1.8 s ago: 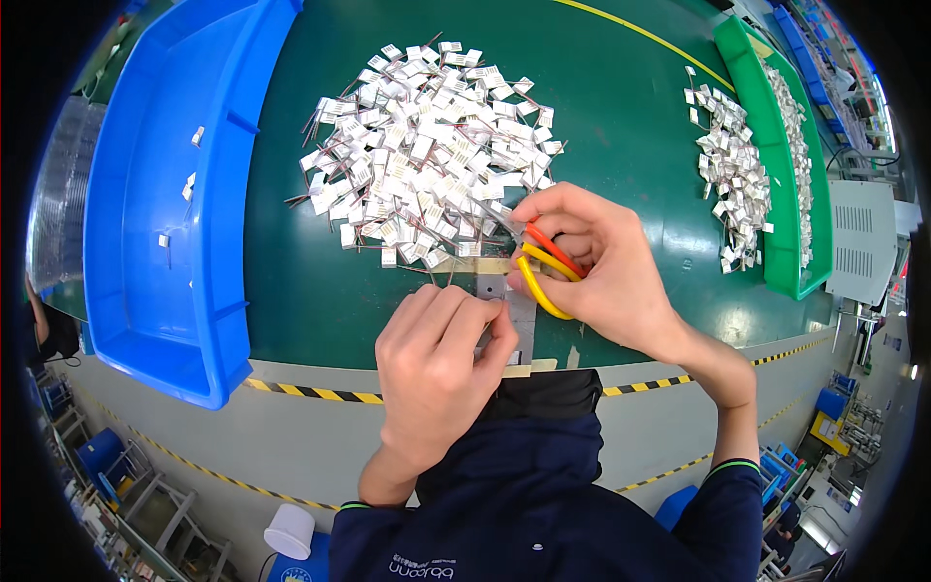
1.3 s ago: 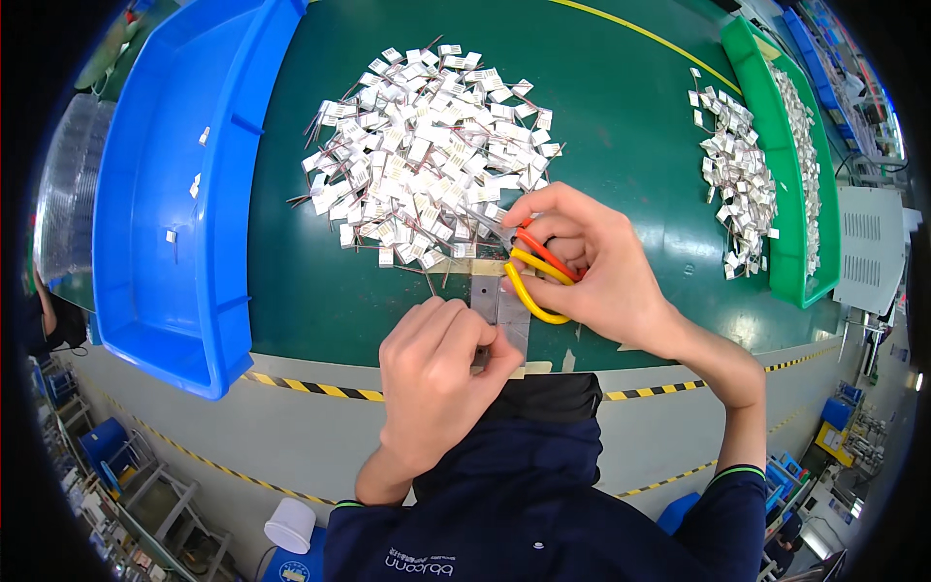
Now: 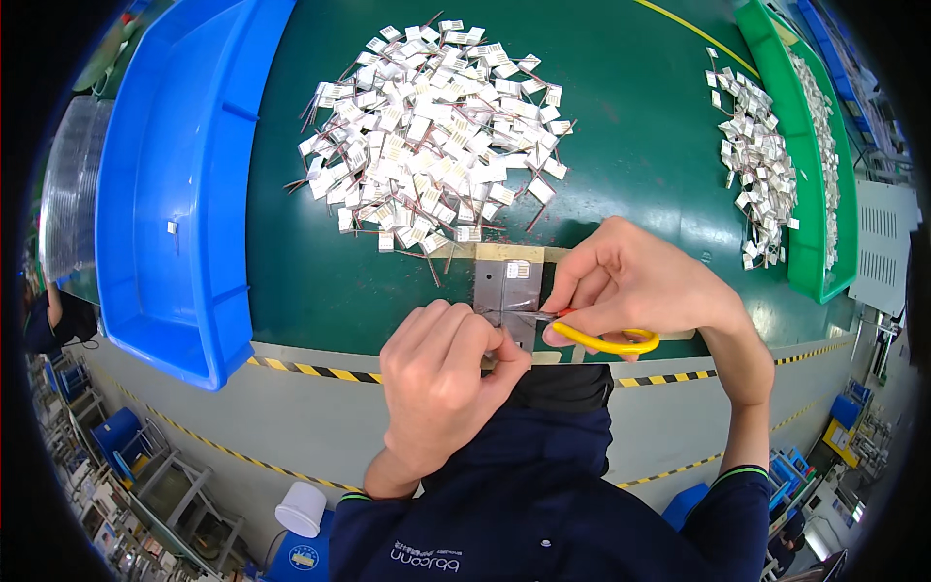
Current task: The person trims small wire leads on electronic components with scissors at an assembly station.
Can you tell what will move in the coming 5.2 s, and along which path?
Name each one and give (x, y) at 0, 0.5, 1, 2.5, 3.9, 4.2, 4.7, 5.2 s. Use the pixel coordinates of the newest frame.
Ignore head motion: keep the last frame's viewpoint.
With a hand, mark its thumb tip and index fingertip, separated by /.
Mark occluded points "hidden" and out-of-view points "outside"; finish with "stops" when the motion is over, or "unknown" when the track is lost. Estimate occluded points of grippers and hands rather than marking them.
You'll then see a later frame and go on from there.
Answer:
yellow and orange handled scissors: (573, 326) (571, 285) (585, 270) (573, 286) (603, 311) (613, 267) (584, 251) (592, 240)
white component with wire leads: hidden (526, 336) (538, 281) (531, 316) (524, 344) hidden hidden hidden
white component with wire leads: (516, 269) (516, 269) (516, 269) (516, 269) (516, 269) (516, 269) (516, 269) (544, 274)
left hand: (489, 339)/(482, 353) (516, 319)/(501, 323) (525, 292)/(515, 275) (514, 297)/(507, 292) (512, 311)/(505, 307) (500, 262)/(469, 229) (479, 294)/(477, 286) (499, 305)/(481, 288)
right hand: (564, 332)/(564, 329) (550, 339)/(543, 263) (545, 301)/(554, 246) (554, 319)/(550, 259) (595, 311)/(566, 288) (596, 276)/(572, 249) (573, 263)/(555, 232) (562, 278)/(556, 227)

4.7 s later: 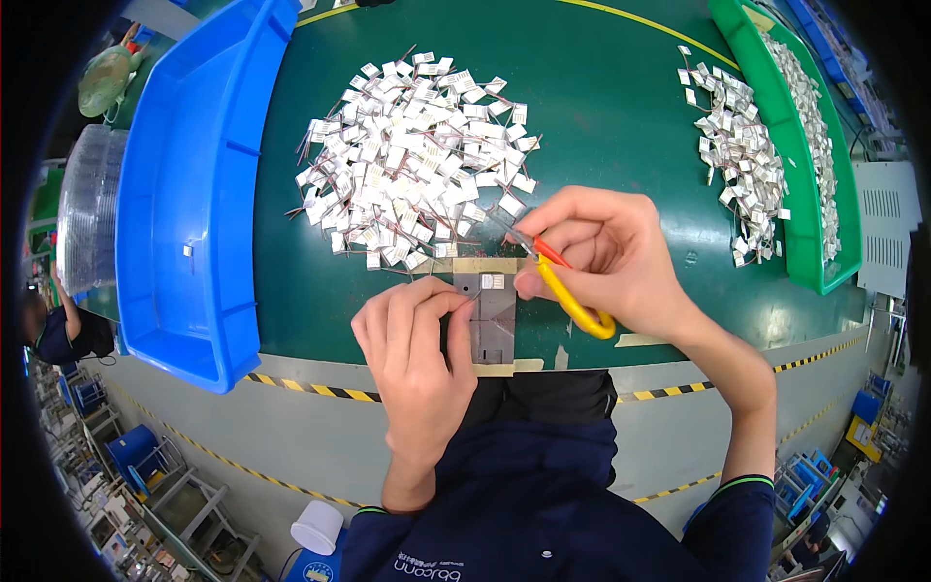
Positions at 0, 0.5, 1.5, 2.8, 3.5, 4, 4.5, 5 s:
yellow and orange handled scissors: (550, 262) (554, 250) (562, 261) (568, 322) (564, 321) (567, 284) (531, 243) (690, 61)
white component with wire leads: (492, 281) (512, 287) (508, 288) (495, 352) (495, 353) (467, 343) hidden hidden
left hand: (460, 310)/(456, 302) (471, 318)/(448, 301) (494, 295)/(487, 277) (488, 322)/(477, 324) (491, 319)/(479, 325) (454, 311)/(442, 319) (433, 308)/(419, 299) (440, 314)/(435, 316)
right hand: (540, 274)/(521, 246) (525, 289)/(519, 241) (526, 296)/(527, 234) (553, 352)/(534, 317) (558, 348)/(536, 314) (560, 297)/(536, 275) (530, 250)/(518, 231) (681, 65)/(699, 54)

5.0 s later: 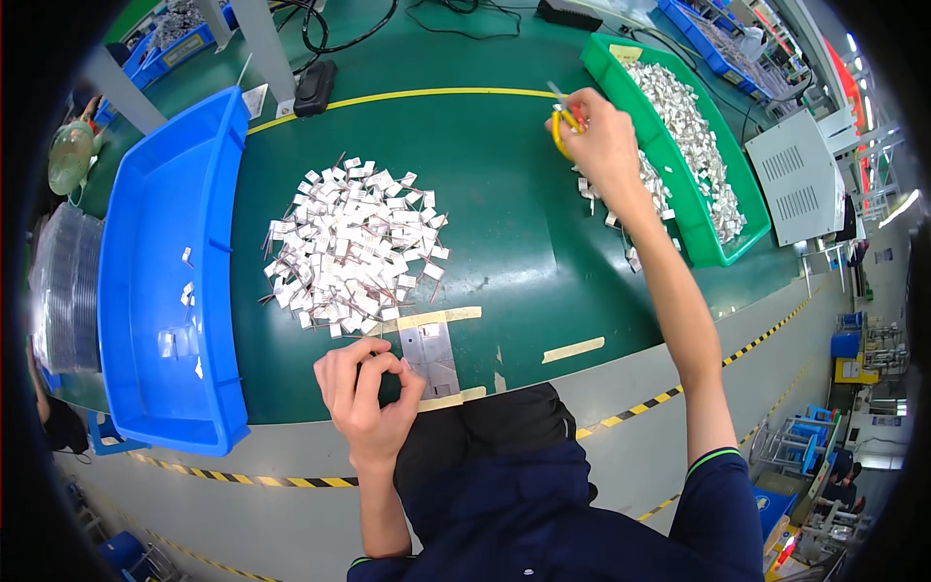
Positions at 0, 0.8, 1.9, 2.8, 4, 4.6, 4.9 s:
yellow and orange handled scissors: (561, 116) (583, 95) (501, 319) (432, 309) (489, 363) stops
white component with wire leads: hidden hidden (487, 332) (429, 331) stops
left hand: (394, 368)/(390, 367) (390, 363)/(386, 361) (474, 373)/(463, 356) (420, 361)/(416, 357) (434, 388)/(421, 395) stops
right hand: (554, 123)/(569, 108) (571, 104)/(581, 87) (492, 326)/(479, 303) (430, 320)/(419, 294) (481, 365)/(488, 358) (473, 365)/(479, 364) (478, 358)/(485, 357)

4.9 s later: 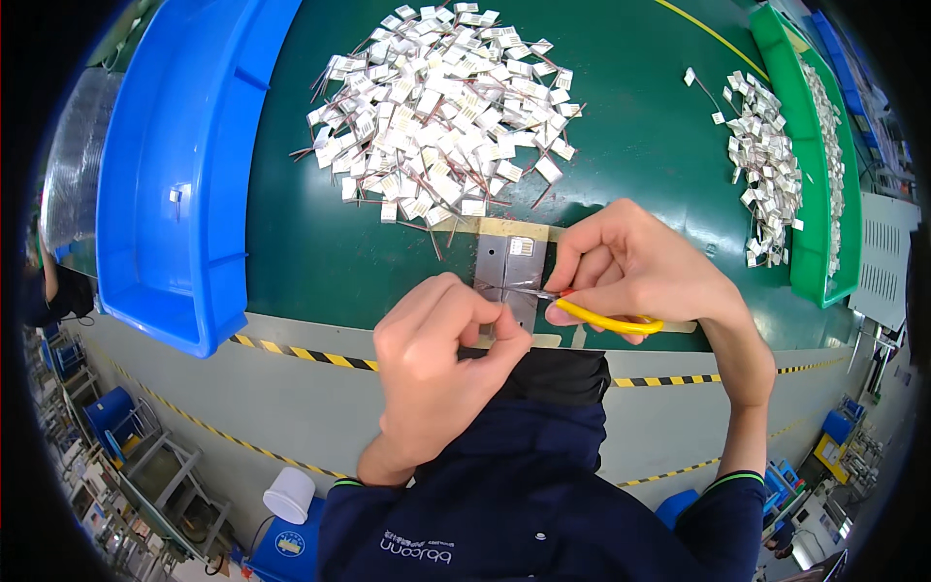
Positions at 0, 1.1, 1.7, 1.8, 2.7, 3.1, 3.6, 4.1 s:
yellow and orange handled scissors: (575, 307) (591, 257) (578, 284) (579, 284) (608, 312) (604, 307) (618, 225) (581, 222)
white component with wire leads: hidden (535, 265) (537, 296) (538, 296) (538, 342) (533, 343) hidden hidden
left hand: (496, 319)/(484, 325) (517, 272)/(508, 258) (515, 277)/(514, 271) (516, 276)/(517, 273) (530, 307)/(518, 314) (529, 305)/(513, 315) (487, 258)/(475, 227) (483, 281)/(483, 276)
right hand: (571, 302)/(577, 303) (547, 279)/(565, 213) (547, 307)/(556, 245) (548, 308)/(557, 246) (608, 331)/(580, 300) (606, 315)/(585, 293) (602, 224)/(585, 214) (571, 234)/(563, 200)

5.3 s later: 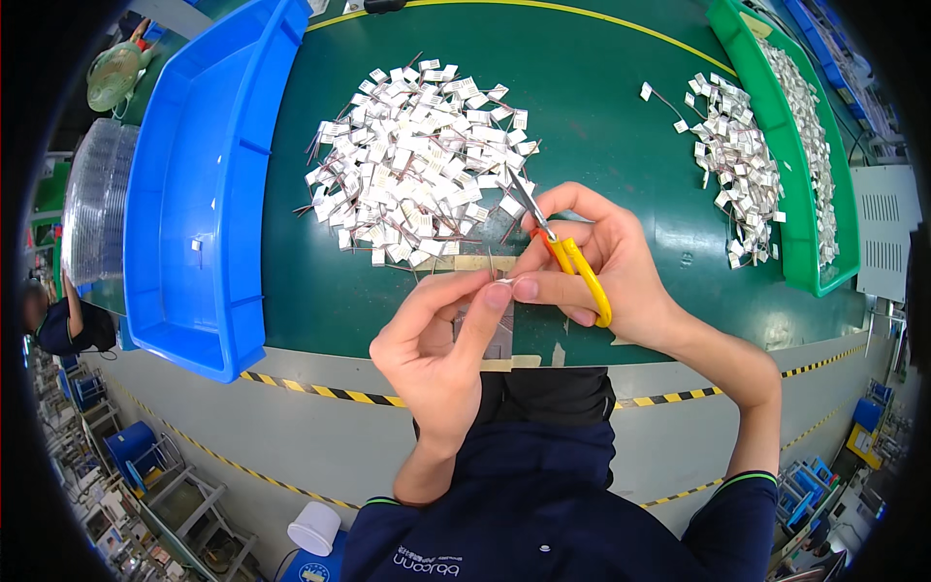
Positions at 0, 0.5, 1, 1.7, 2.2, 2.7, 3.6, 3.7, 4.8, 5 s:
yellow and orange handled scissors: (556, 244) (556, 271) (548, 278) (570, 315) (567, 316) (569, 212) (630, 171) (597, 211) (511, 249) (509, 246)
white component with wire leads: (506, 282) (508, 302) (506, 316) (500, 341) (497, 345) hidden hidden hidden hidden hidden
white component with wire leads: (681, 127) (681, 127) (681, 127) (681, 127) (681, 127) (681, 127) (566, 216) (560, 272) (497, 350) (500, 349)
white component with wire leads: (646, 92) (646, 92) (646, 92) (646, 92) (646, 92) (646, 92) (575, 214) (567, 227) (489, 270) (489, 267)
left hand: (498, 292)/(484, 280) (493, 292)/(487, 277) (488, 297)/(481, 288) (486, 309)/(477, 318) (492, 313)/(477, 320) (400, 251)/(371, 225) (467, 283)/(449, 258) (495, 300)/(474, 264) (478, 303)/(472, 294) (477, 303)/(472, 297)
right hand: (524, 292)/(531, 230) (519, 309)/(528, 243) (530, 322)/(525, 248) (559, 324)/(537, 304) (562, 317)/(538, 301) (550, 215)/(552, 185) (611, 178)/(612, 124) (586, 228)/(577, 163) (502, 271)/(498, 214) (508, 267)/(498, 209)

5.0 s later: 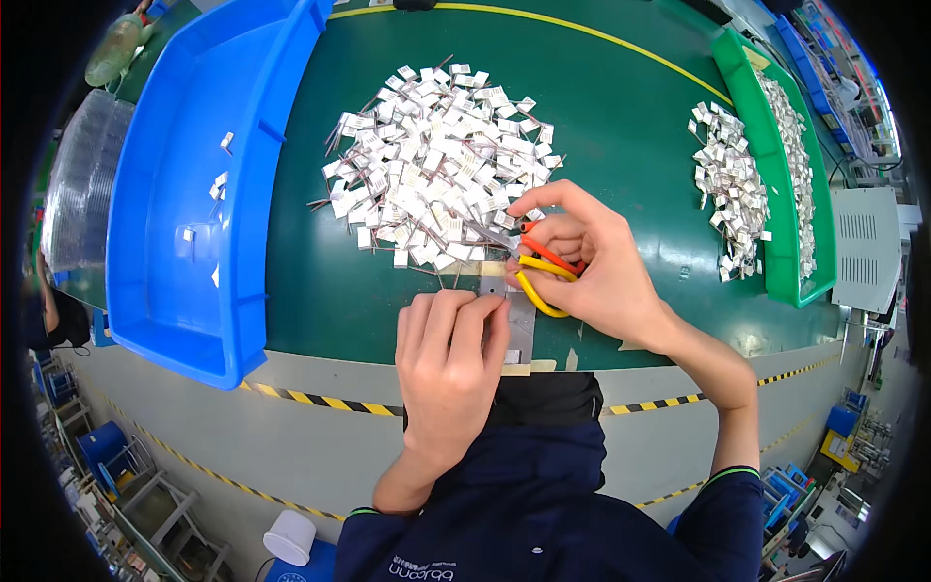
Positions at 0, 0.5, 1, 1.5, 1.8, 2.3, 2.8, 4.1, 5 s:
yellow and orange handled scissors: (529, 255) (526, 263) (559, 292) (567, 335) (564, 337) (561, 339) (577, 330) (574, 289) (565, 296)
white component with wire leads: (512, 355) hidden hidden hidden hidden hidden hidden (526, 310) (528, 314)
left hand: (494, 309)/(492, 303) (486, 322)/(487, 322) (487, 344)/(489, 344) (484, 346)/(488, 344) (485, 347)/(489, 345) (488, 346)/(490, 346) (495, 349)/(485, 343) (516, 313)/(512, 296) (509, 302)/(507, 288)
right hand: (526, 275)/(522, 219) (526, 284)/(520, 220) (553, 318)/(540, 279) (562, 332)/(562, 331) (562, 336)/(561, 335) (558, 335)/(559, 338) (571, 334)/(567, 325) (542, 319)/(547, 257) (535, 324)/(540, 266)

